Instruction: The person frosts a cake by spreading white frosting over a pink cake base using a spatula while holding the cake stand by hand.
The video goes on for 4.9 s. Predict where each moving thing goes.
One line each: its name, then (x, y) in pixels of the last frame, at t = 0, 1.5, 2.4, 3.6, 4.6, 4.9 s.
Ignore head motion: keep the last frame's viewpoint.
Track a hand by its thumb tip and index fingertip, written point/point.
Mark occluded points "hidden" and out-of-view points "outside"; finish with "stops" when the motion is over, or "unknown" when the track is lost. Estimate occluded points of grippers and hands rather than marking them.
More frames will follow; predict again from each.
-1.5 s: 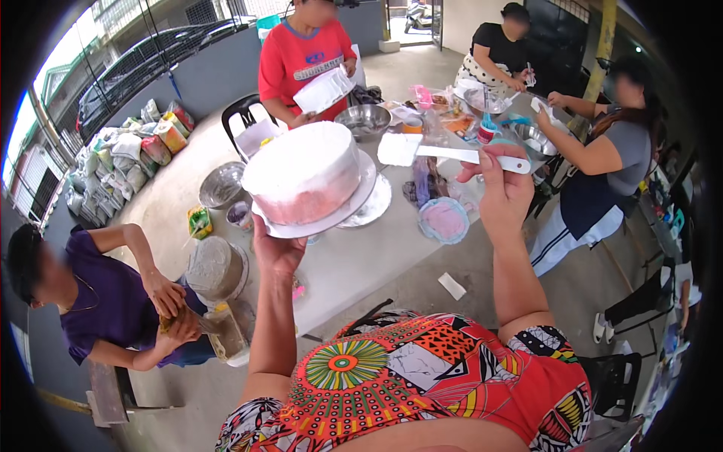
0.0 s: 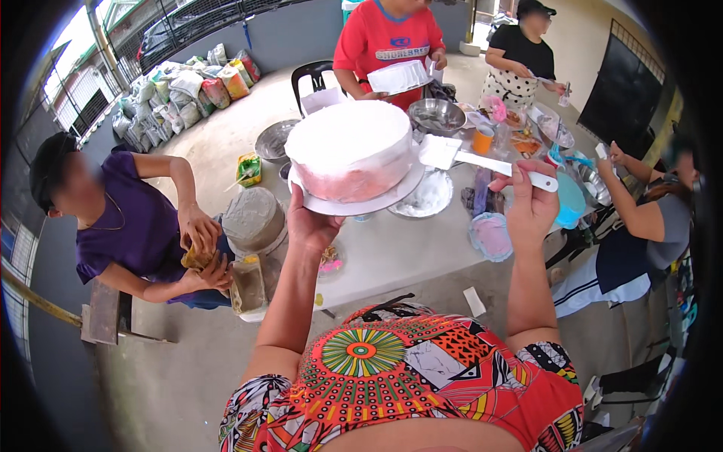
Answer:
pink cake with white frosting on round board: (354, 158) (400, 156) (371, 165) (460, 181) (395, 160) (333, 150)
white spatula: (486, 163) (521, 161) (496, 157) (574, 214) (515, 172) (465, 166)
left hand: (291, 185)/(321, 172) (351, 167)/(373, 164) (319, 181)/(342, 179) (409, 181)/(433, 186) (338, 169)/(365, 167) (275, 177)/(304, 166)
right hand: (518, 172)/(520, 162) (545, 172)/(545, 168) (529, 174)/(532, 164) (605, 248)/(609, 238) (549, 210)/(557, 197) (497, 196)/(507, 182)

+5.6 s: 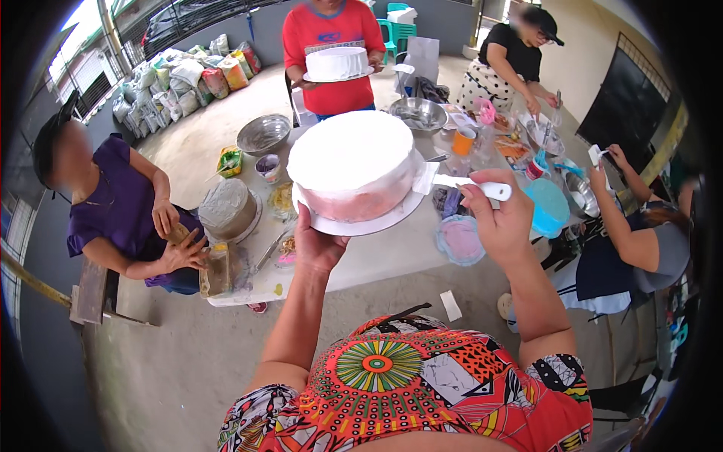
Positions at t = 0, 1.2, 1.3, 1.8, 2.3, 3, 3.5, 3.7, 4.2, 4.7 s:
pink cake with white frosting on round board: (355, 171) (293, 187) (298, 193) (294, 212) (304, 215) (349, 178) (345, 170) (347, 163) (330, 157) (331, 150)
white spatula: (458, 183) (435, 191) (427, 199) (407, 201) (420, 201) (454, 173) (442, 159) (436, 139) (443, 122) (439, 117)
left hand: (297, 204)/(330, 191) (249, 212)/(269, 201) (252, 216)/(272, 205) (247, 241)/(268, 229) (261, 243)/(281, 235) (306, 205)/(330, 195) (300, 197)/(325, 188) (300, 192)/(326, 182) (282, 195)/(307, 181) (281, 183)/(305, 172)
right hand: (467, 186)/(478, 179) (446, 184)/(449, 184) (436, 190)/(439, 190) (415, 192)/(418, 196) (442, 191)/(440, 196) (493, 167)/(490, 169) (464, 148)/(464, 149) (443, 125)/(449, 130) (452, 105)/(454, 108) (457, 94)/(459, 98)

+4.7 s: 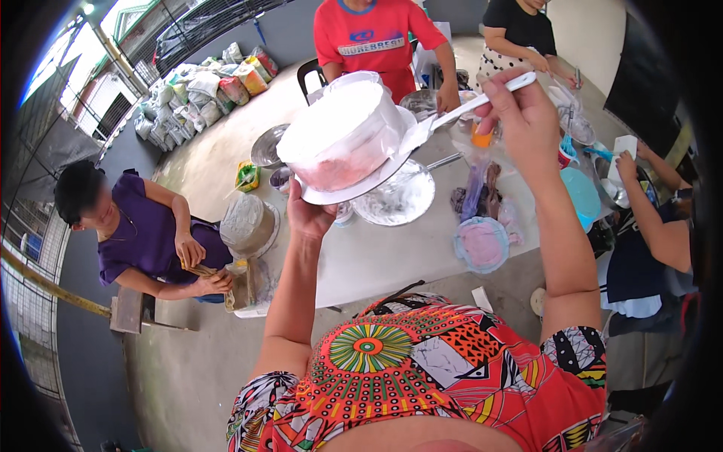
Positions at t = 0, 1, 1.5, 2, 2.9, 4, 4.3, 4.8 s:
pink cake with white frosting on round board: (342, 139) (357, 140) (362, 142) (368, 145) (360, 144) (371, 157) (360, 146) (372, 151)
white spatula: (463, 110) (481, 98) (478, 106) (442, 92) (472, 106) (440, 72) (471, 58) (455, 80)
left hand: (292, 180)/(317, 165) (305, 173)/(332, 162) (307, 177)/(333, 165) (313, 174)/(343, 163) (308, 174)/(335, 164) (314, 179)/(340, 173) (309, 176)/(335, 167) (314, 178)/(341, 168)
right hand: (484, 82)/(485, 85) (497, 79)/(501, 85) (491, 85)/(494, 92) (437, 61)/(458, 69) (500, 79)/(497, 80) (438, 7)/(436, 19) outside/(476, 5) (447, 5)/(438, 25)

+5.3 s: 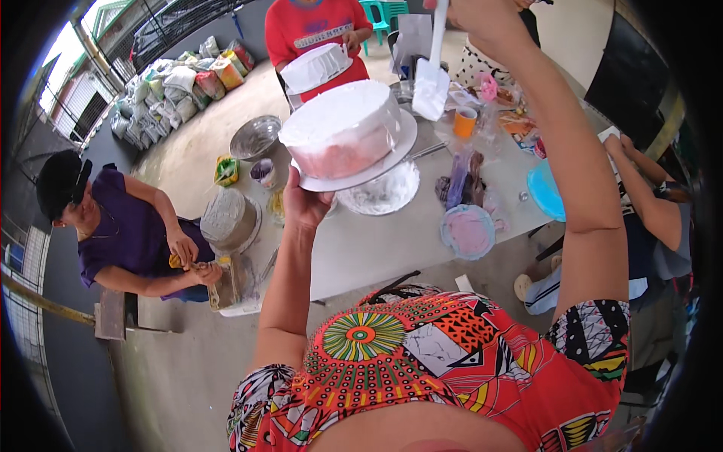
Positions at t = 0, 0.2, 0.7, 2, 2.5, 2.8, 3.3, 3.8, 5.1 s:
pink cake with white frosting on round board: (345, 134) (336, 134) (340, 136) (340, 142) (330, 138) (337, 136) (330, 137) (323, 140) (286, 169)
white spatula: (436, 51) (427, 61) (392, 73) (392, 61) (389, 72) (360, 40) (373, 71) (361, 81) (405, 185)
left hand: (292, 167)/(316, 155) (285, 170)/(310, 156) (289, 169)/(317, 156) (285, 174)/(314, 161) (282, 173)/(308, 160) (288, 167)/(315, 157) (280, 172)/(306, 158) (274, 177)/(300, 162) (246, 210)/(269, 192)
right hand: outside outside (363, 33)/(382, 41) (354, 11)/(375, 17) (354, 32)/(377, 35) (321, 3)/(352, 1) (326, 21)/(351, 19) (311, 39)/(338, 37) (401, 173)/(405, 174)

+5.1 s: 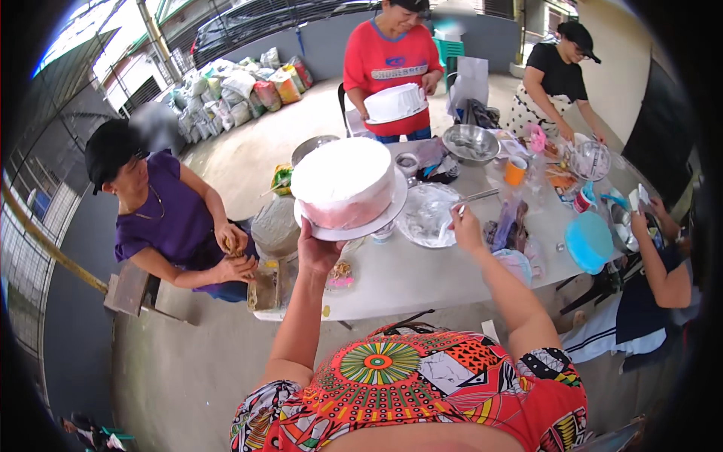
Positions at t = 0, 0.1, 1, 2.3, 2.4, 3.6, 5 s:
pink cake with white frosting on round board: (347, 188) (344, 189) (350, 192) (359, 187) (362, 187) (372, 177) (367, 166)
white spatula: (453, 223) (455, 221) (464, 229) (461, 233) (469, 228) (420, 166) (434, 154)
left hand: (302, 218)/(326, 206) (302, 219)/(326, 207) (307, 217)/(329, 210) (316, 211)/(337, 203) (322, 208)/(342, 202) (332, 198)/(357, 190) (323, 190)/(346, 182)
right hand: (452, 211)/(455, 212) (451, 218)/(454, 220) (471, 228)/(474, 228) (474, 224)/(472, 227) (490, 222)/(487, 224) (426, 149)/(435, 151) (450, 128)/(457, 136)

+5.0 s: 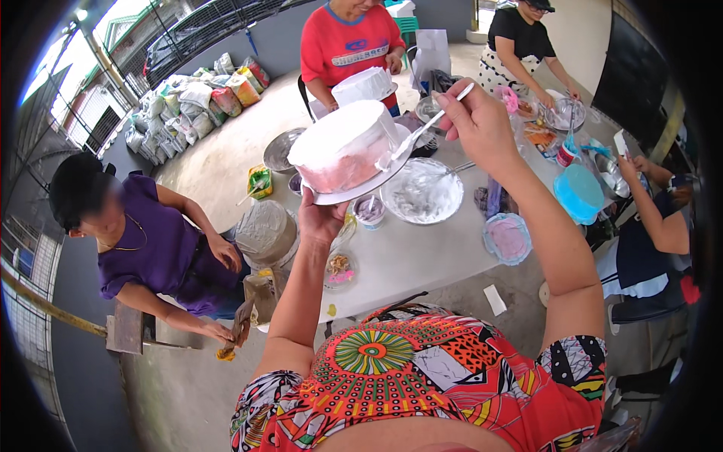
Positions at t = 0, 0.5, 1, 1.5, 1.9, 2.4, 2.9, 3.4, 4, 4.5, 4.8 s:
pink cake with white frosting on round board: (348, 151) (376, 143) (395, 150) (389, 151) (378, 152) (367, 150) (375, 155) (374, 154) (376, 155) (370, 151) (367, 149)
white spatula: (427, 125) (476, 100) (500, 97) (499, 81) (462, 69) (436, 72) (451, 73) (454, 91) (452, 81) (436, 111) (437, 108)
left hand: (305, 185)/(328, 172) (332, 177)/(357, 165) (350, 187)/(375, 174) (343, 189)/(367, 175) (332, 188)/(356, 175) (320, 184)/(344, 173) (325, 187)/(351, 175) stops
right hand: (441, 96)/(448, 104) (472, 58)/(488, 73) (492, 57)/(500, 65) (485, 44)/(495, 54) (449, 31)/(461, 37) (419, 34)/(435, 41) (434, 23)/(450, 34) (436, 45)/(447, 50) (436, 35)/(449, 44) (406, 63)/(434, 67) (408, 66)/(439, 69)

